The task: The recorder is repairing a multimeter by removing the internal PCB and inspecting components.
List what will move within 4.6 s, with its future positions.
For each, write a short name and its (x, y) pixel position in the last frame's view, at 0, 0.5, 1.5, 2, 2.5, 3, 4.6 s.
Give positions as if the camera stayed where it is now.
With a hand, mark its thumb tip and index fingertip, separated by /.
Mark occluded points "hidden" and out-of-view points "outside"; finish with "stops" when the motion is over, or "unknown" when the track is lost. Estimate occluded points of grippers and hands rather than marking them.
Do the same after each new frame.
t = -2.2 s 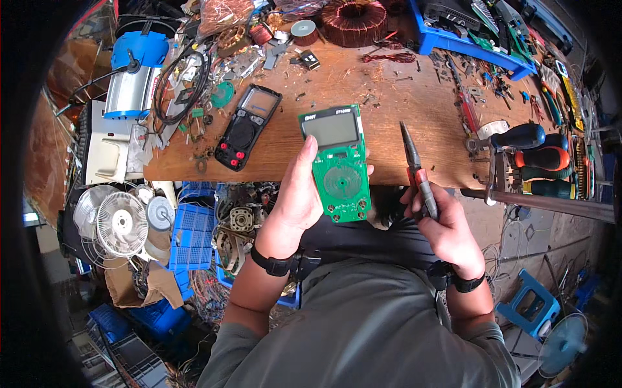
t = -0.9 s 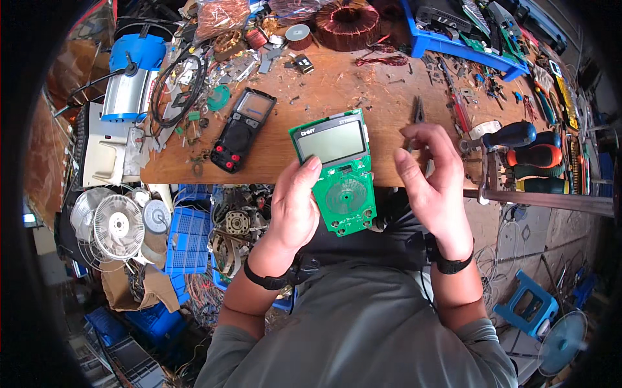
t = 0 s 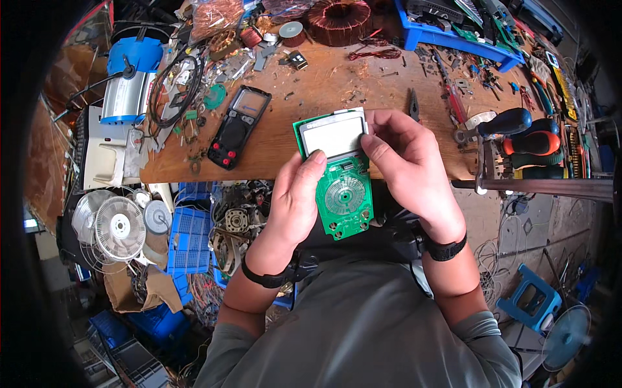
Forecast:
green multimeter circuit board with LCD: (338, 173) (338, 172) (338, 176) (341, 166) (339, 190) (342, 190) (327, 168)
left hand: (314, 151)/(338, 141) (321, 136)/(341, 136) (319, 149)/(326, 123) (343, 164)/(329, 123) (304, 174)/(338, 132) (327, 193)/(343, 133) (350, 174)/(287, 111)
right hand: (362, 140)/(362, 134) (348, 137)/(361, 135) (357, 167)/(360, 156) (347, 181)/(354, 168) (360, 187)/(363, 171) (364, 183)/(367, 182) (372, 175)/(376, 154)

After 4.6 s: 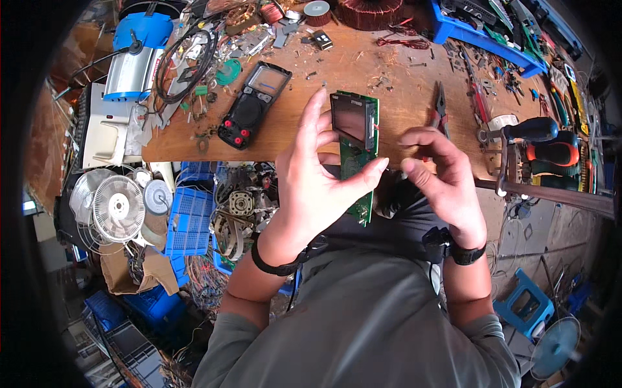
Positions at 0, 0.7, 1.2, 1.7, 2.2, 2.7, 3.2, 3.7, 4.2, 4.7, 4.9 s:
green multimeter circuit board with LCD: (358, 155) (384, 168) (394, 169) (387, 166) (346, 151) (331, 143) (317, 126) (310, 115) (322, 114) (335, 123) (342, 126)
red and grey needle-nose pliers: (439, 113) (439, 113) (439, 113) (439, 113) (439, 113) (437, 113) (435, 149) (413, 195) (403, 224) (397, 228) (397, 232)
left hand: (380, 163)/(318, 89) (395, 176)/(376, 109) (404, 184)/(384, 115) (390, 178)/(376, 107) (349, 134)/(328, 96) (300, 123)/(334, 96) (292, 109)/(302, 94) (321, 118)/(286, 85) (332, 145)/(311, 75) (331, 157)/(336, 82) (334, 154)/(345, 90)
right hand: (401, 166)/(405, 145) (393, 172)/(382, 144) (412, 167)/(396, 141) (404, 164)/(390, 146) (433, 155)/(442, 150) (430, 143)/(444, 137) (448, 188)/(421, 177) (423, 241)/(411, 226) (438, 268)/(384, 233) (439, 261)/(381, 243) (419, 264)/(386, 265)

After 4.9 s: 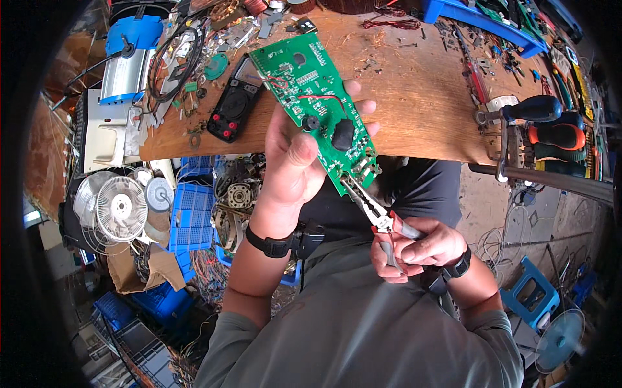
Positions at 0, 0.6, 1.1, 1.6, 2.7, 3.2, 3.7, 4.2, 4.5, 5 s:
green multimeter circuit board with LCD: (318, 111) (310, 105) (312, 99) (326, 104) (285, 106) (292, 105) (302, 86) (302, 86) (312, 97) (320, 101)
red and grey needle-nose pliers: (383, 222) (384, 218) (392, 223) (389, 217) (424, 95) (435, 88) (398, 193) (390, 210) (384, 210) (382, 213)
left hand: (305, 141)/(324, 74) (318, 137)/(309, 68) (309, 137)/(318, 61) (309, 123)/(334, 73) (255, 110)/(281, 79) (262, 109)/(288, 79) (271, 90)/(301, 49) (275, 99)/(305, 51) (281, 94)/(311, 65) (291, 94)/(324, 70)
right hand: (411, 256)/(377, 257) (391, 249)/(374, 237) (420, 268)/(374, 247) (406, 256)/(380, 242) (418, 137)/(396, 122) (427, 141)/(387, 110) (430, 252)/(368, 226) (425, 259)/(367, 254) (410, 259)/(370, 239) (399, 240)/(382, 219)

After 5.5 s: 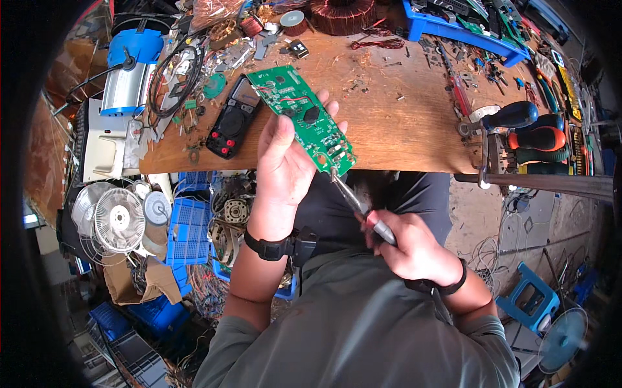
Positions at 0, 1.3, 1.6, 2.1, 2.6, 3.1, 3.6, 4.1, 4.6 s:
green multimeter circuit board with LCD: (304, 117) (302, 117) (304, 119) (304, 117) (276, 109) (308, 117) (316, 113) stops
red and grey needle-nose pliers: (368, 216) (394, 205) (390, 203) (382, 203) (388, 200) (395, 180) (392, 168) (394, 170) (385, 188)
small metal terminal with board fragment: hidden hidden hidden hidden (368, 153) (373, 138) (353, 139) (348, 147) (345, 138)
left hand: (281, 115)/(302, 90) (279, 107)/(304, 86) (284, 107)/(306, 93) (293, 109)/(302, 90) (265, 119)/(277, 77) (296, 110)/(305, 102) (303, 130)/(296, 112) (343, 149)/(348, 138) (340, 137)/(343, 131)
right hand: (390, 235)/(376, 211) (405, 234)/(395, 191) (403, 228)/(396, 185) (396, 225)/(393, 198) (401, 243)/(381, 220) (400, 209)/(399, 181) (411, 194)/(408, 164) (421, 185)/(414, 155) (409, 218)/(388, 178)

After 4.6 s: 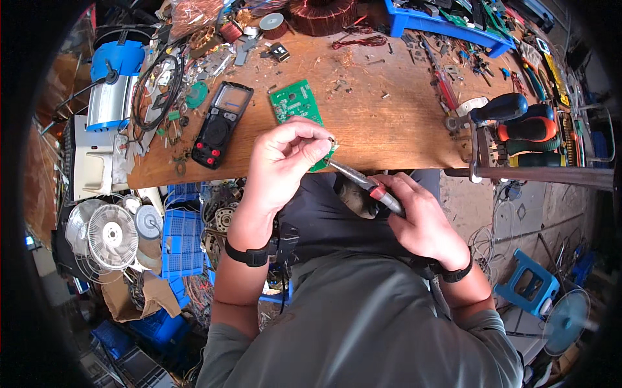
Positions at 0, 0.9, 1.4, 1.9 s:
red and grey needle-nose pliers: (375, 189) (371, 180) (378, 181) (383, 165)
left hand: (326, 141)/(328, 134) (324, 145)/(325, 136) (330, 147)/(327, 140) (324, 147)/(325, 148)
right hand: (402, 217)/(378, 178) (383, 209)/(380, 177) (393, 212)/(391, 186) (409, 185)/(410, 165)

